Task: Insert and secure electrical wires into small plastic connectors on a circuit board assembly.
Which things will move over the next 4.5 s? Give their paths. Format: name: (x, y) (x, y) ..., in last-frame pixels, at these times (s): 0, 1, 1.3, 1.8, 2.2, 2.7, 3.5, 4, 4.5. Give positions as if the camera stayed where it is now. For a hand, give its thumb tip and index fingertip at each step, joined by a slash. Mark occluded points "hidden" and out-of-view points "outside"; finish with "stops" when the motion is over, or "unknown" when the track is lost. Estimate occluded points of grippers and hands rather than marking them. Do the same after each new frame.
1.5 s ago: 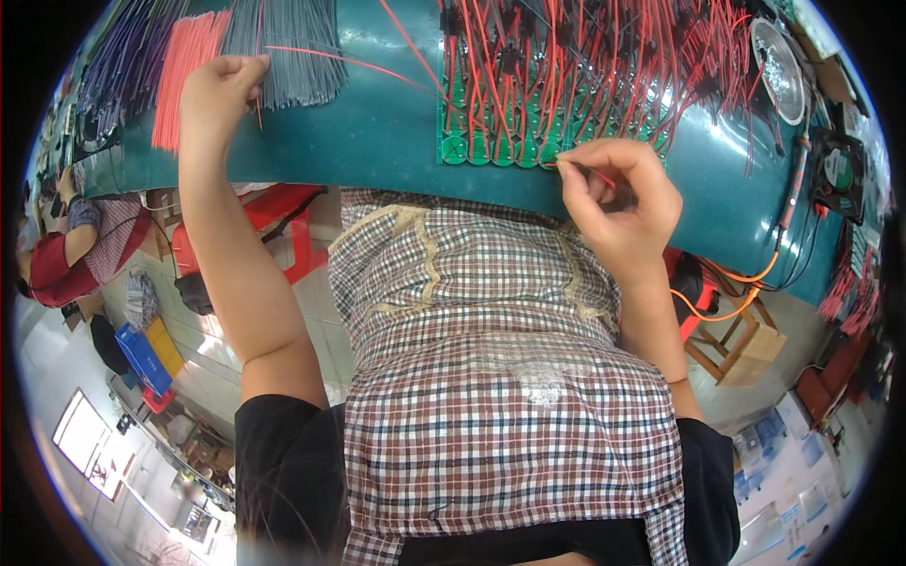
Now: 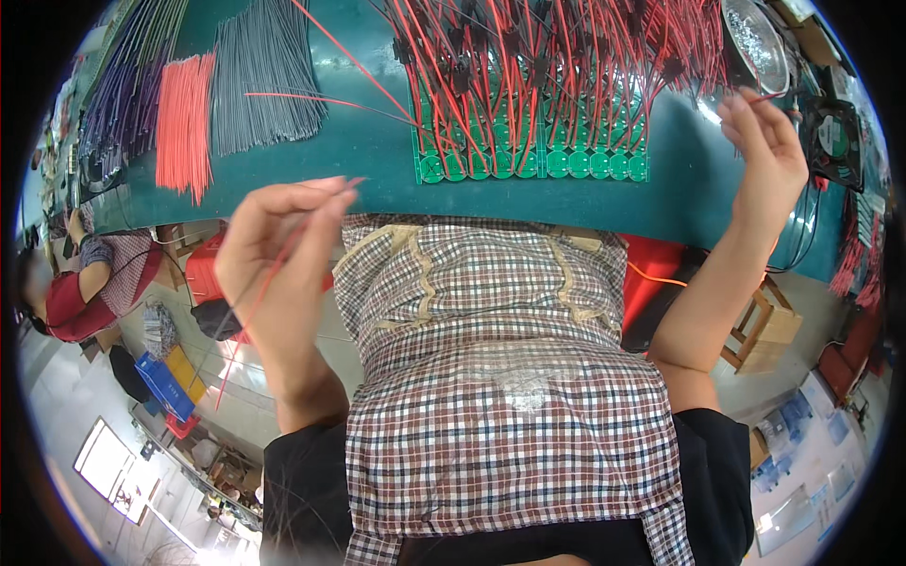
red and grey wire pair: (269, 272) (415, 209) (428, 213) (475, 133) hidden hidden hidden hidden hidden
red and black lead with black plug: (766, 98) (712, 111) (712, 110) (722, 118) (701, 163) (604, 162) (608, 169) (578, 145) (583, 140)
left hand: (333, 204)/(320, 194) (508, 173)/(498, 166) (508, 175)/(497, 167) (520, 171)/(507, 161) (518, 171)/(508, 153) (285, 151)/(281, 149) (198, 147)/(197, 155) (197, 142)/(196, 152) (198, 131)/(198, 136)
right hand: (735, 101)/(742, 94) (684, 118)/(690, 109) (682, 119)/(689, 110) (689, 124)/(694, 118) (651, 157)/(660, 147) (563, 167)/(576, 160) (562, 165)/(576, 160) (552, 165)/(576, 158) (563, 171)/(573, 166)

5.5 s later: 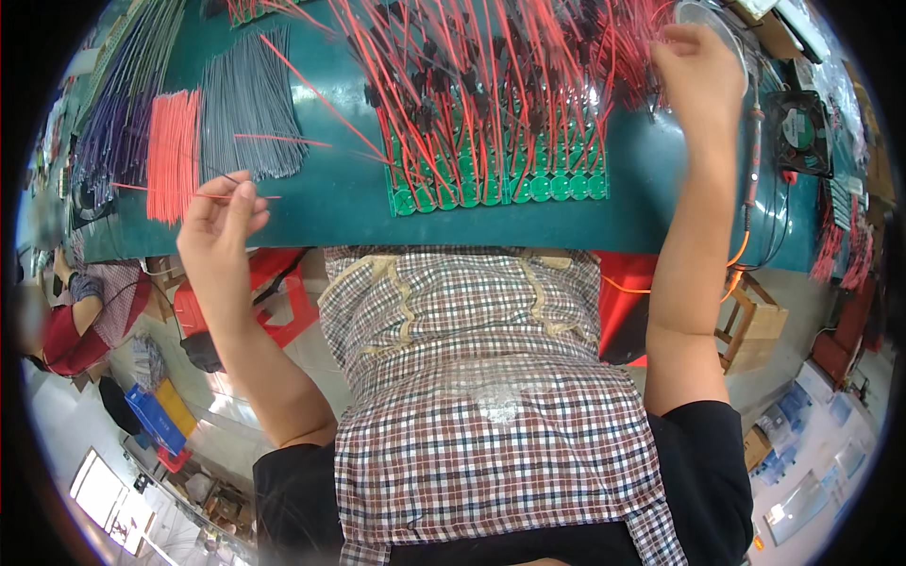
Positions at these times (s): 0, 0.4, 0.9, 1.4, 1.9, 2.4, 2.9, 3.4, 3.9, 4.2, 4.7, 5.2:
red and grey wire pair: (195, 194) (211, 230) (421, 220) (423, 230) (434, 202) (474, 121) hidden hidden hidden hidden hidden hidden
red and black lead with black plug: hidden (682, 131) (625, 180) (617, 182) (610, 198) (592, 187) (593, 195) (592, 211) (576, 185) (560, 165) (554, 164) hidden
red and grey wire pair: hidden hidden hidden hidden hidden hidden hidden hidden hidden hidden (226, 116) (198, 123)
left hand: (248, 182)/(246, 175) (303, 219)/(292, 209) (508, 206)/(503, 196) (511, 208)/(507, 199) (513, 202)/(507, 195) (512, 194)/(502, 185) (493, 194)/(483, 182) (244, 181)/(240, 190) (174, 184)/(170, 193) (178, 186)/(173, 195) (226, 145)/(223, 155) (217, 157)/(219, 159)
right hand: (660, 45)/(668, 33) (663, 141)/(665, 138) (578, 187)/(592, 183) (569, 186)/(586, 183) (566, 187)/(581, 181) (548, 193)/(566, 183) (549, 190)/(569, 187) (552, 199)/(565, 196) (548, 196)/(570, 185) (544, 190)/(567, 186) (524, 212)/(546, 204) (719, 105)/(732, 108)

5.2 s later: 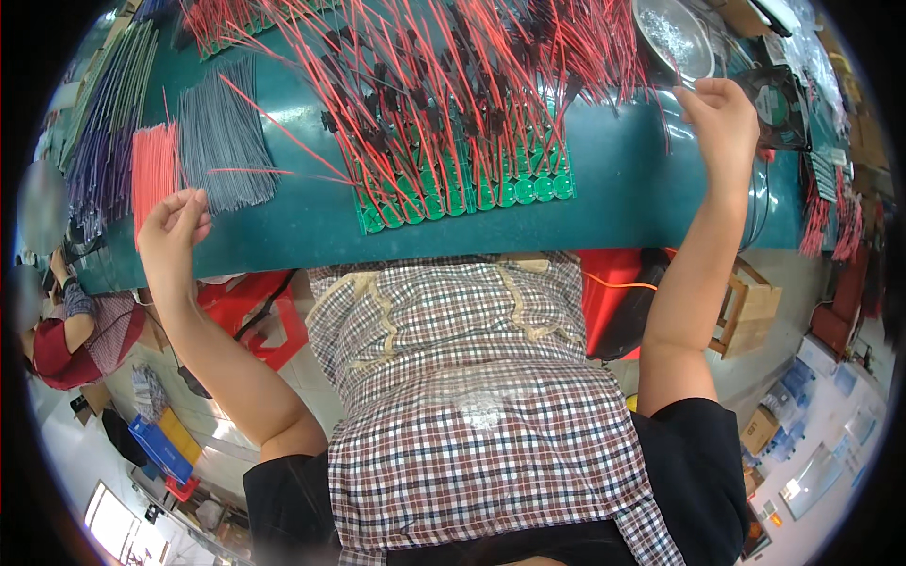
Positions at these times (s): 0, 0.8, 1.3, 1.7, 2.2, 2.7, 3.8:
red and grey wire pair: (173, 163) (238, 302) (413, 260) (430, 278) (440, 287) (440, 278) hidden
red and black lead with black plug: (677, 78) (622, 186) (593, 181) (593, 184) (593, 182) (592, 183) (564, 178)
left hand: (194, 194)/(196, 195) (319, 254)/(308, 239) (488, 211)/(482, 205) (485, 209)/(484, 202) (482, 214)/(484, 206) (482, 214)/(483, 207) (489, 196)/(486, 176)
right hand: (681, 86)/(696, 88) (575, 181)/(581, 171) (539, 186)/(548, 179) (538, 187)/(547, 181) (538, 187)/(547, 180) (537, 188)/(546, 181) (524, 193)/(544, 187)

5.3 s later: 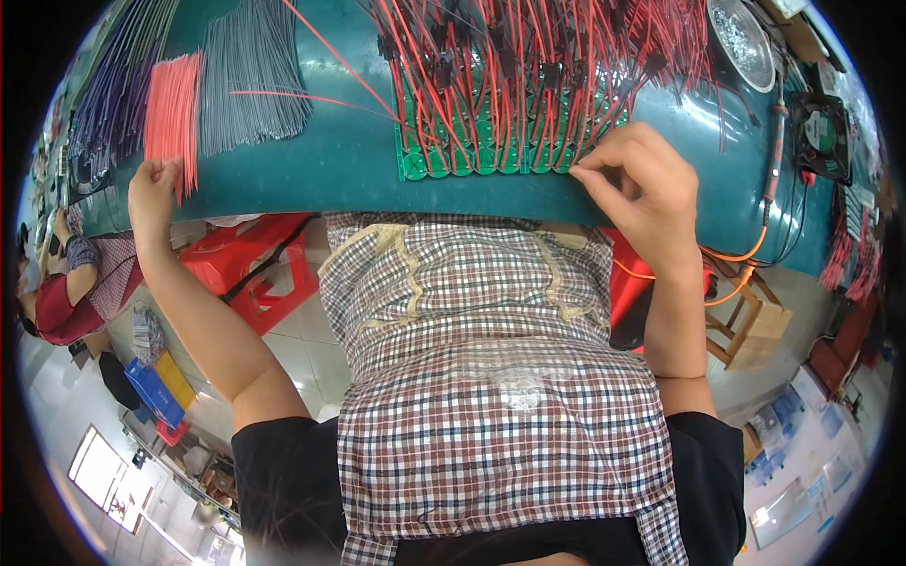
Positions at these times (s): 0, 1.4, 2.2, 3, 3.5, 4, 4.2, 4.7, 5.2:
red and grey wire pair: hidden (182, 124) (406, 194) (459, 219) (494, 249) (495, 156) (516, 92) (510, 89) (503, 85)
red and black lead with black plug: hidden (734, 150) (707, 175) (689, 183) (691, 180) (695, 175) (701, 166) (643, 174) (652, 169)
left hand: (170, 163)/(170, 164) (215, 119)/(222, 122) (491, 182)/(488, 166) (554, 174)/(553, 165) (552, 181)/(562, 169) (572, 175)/(568, 156) (570, 168)/(564, 145) (547, 156)/(542, 142) (178, 120)/(174, 125)
right hand: (584, 170)/(596, 167) (726, 155)/(712, 141) (680, 153)/(686, 141) (661, 155)/(669, 145) (661, 154)/(669, 145) (666, 153)/(673, 141) (674, 152)/(681, 145) (601, 164)/(610, 155) (605, 162)/(618, 151)

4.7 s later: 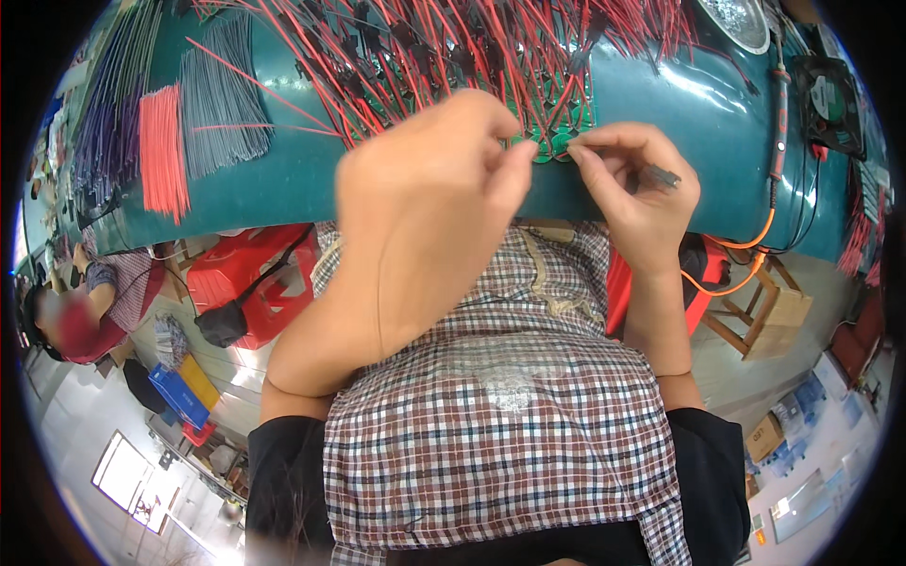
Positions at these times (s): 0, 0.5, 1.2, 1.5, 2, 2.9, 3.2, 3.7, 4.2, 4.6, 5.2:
red and grey wire pair: (458, 84) (440, 83) (440, 83) (440, 83) (440, 83) (440, 83) (440, 83) (440, 83) (440, 83) (440, 83) hidden
red and black lead with black plug: (627, 157) (637, 151) (601, 127) (593, 118) (586, 113) hidden hidden hidden hidden hidden hidden
red and grey wire pair: hidden hidden hidden hidden (191, 120) (243, 240) (454, 217) (489, 235) (488, 238) (501, 229) (514, 97)
red and black lead with black plug: hidden hidden hidden hidden hidden hidden (693, 33) (674, 78) (672, 79) (672, 80) (691, 140)
left hand: (507, 148)/(498, 134) (163, 151)/(163, 155) (172, 170)/(172, 178) (170, 158)/(168, 167) (213, 120)/(211, 132) (286, 212)/(274, 202) (546, 177)/(538, 165) (558, 164)/(552, 158) (551, 167)/(548, 162) (557, 165)/(551, 157) (563, 161)/(550, 150)
right hand: (578, 150)/(585, 139) (582, 147)/(595, 134) (576, 150)/(597, 126) (578, 150)/(596, 142) (667, 77)/(680, 81) (700, 27)/(703, 25) (694, 62)/(691, 51) (669, 106)/(673, 95) (669, 107)/(671, 95) (667, 107)/(672, 97) (647, 143)/(657, 136)

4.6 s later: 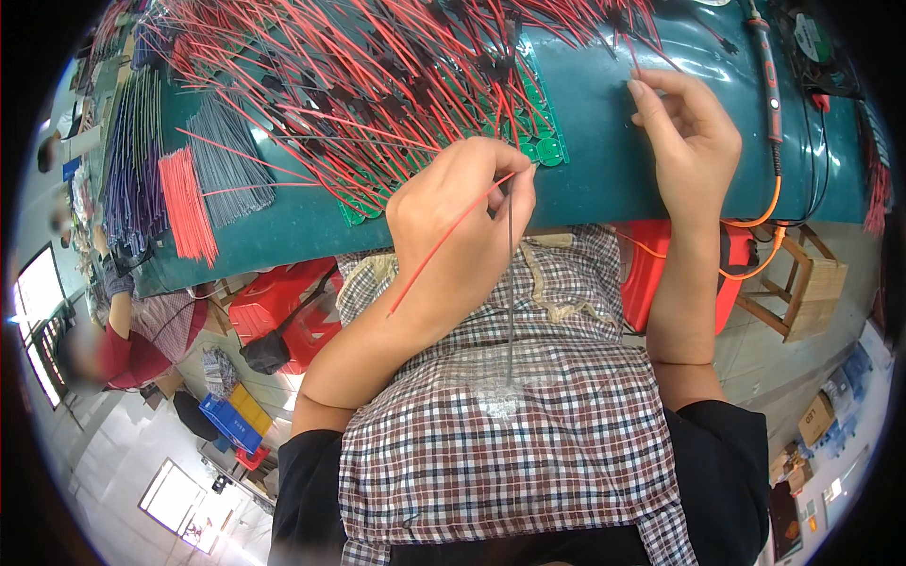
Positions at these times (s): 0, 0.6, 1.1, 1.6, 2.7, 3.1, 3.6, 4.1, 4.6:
red and grey wire pair: (476, 248) (465, 117) hidden hidden hidden hidden hidden hidden hidden
red and black lead with black plug: (633, 57) (661, 116) (609, 140) (611, 144) (557, 118) hidden hidden hidden hidden
red and grey wire pair: hidden hidden hidden hidden (218, 212) (226, 189) (208, 192) (230, 260) (439, 208)
left hand: (523, 174)/(512, 169) (528, 169)/(512, 161) (535, 150)/(512, 155) (459, 178)/(445, 180) (207, 214)/(204, 226) (232, 178)/(238, 188) (217, 184)/(220, 187) (251, 243)/(246, 240) (521, 183)/(518, 166)
right hand: (635, 87)/(638, 74) (615, 131)/(624, 121) (566, 153)/(577, 145) (567, 153)/(573, 146) (575, 147)/(596, 128) (580, 152)/(602, 140) (593, 152)/(614, 145) (579, 172)/(602, 154) (563, 177)/(581, 147)

